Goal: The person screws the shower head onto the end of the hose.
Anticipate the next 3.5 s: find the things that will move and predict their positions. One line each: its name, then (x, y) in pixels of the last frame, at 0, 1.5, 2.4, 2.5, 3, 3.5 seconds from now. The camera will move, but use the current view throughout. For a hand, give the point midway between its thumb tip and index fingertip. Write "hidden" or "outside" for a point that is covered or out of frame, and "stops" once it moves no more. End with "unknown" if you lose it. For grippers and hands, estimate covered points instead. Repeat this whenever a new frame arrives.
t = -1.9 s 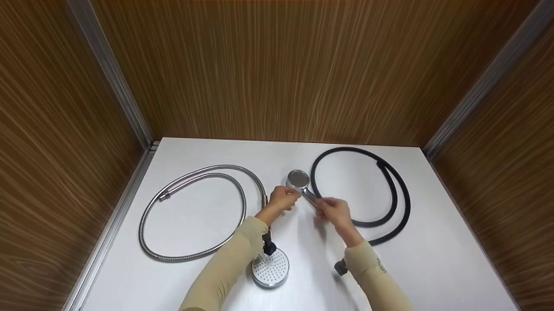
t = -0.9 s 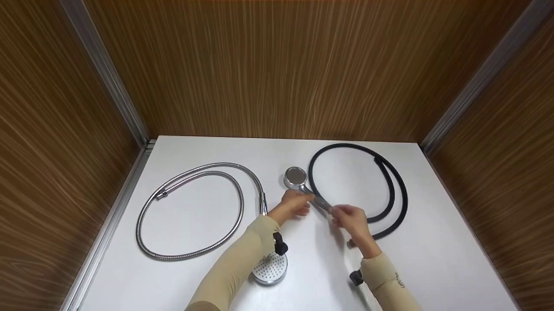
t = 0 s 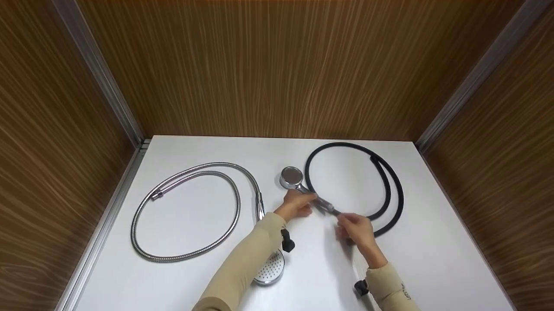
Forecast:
right hand: (344, 215) (347, 232) (362, 241) (360, 240) (356, 227) (351, 215)

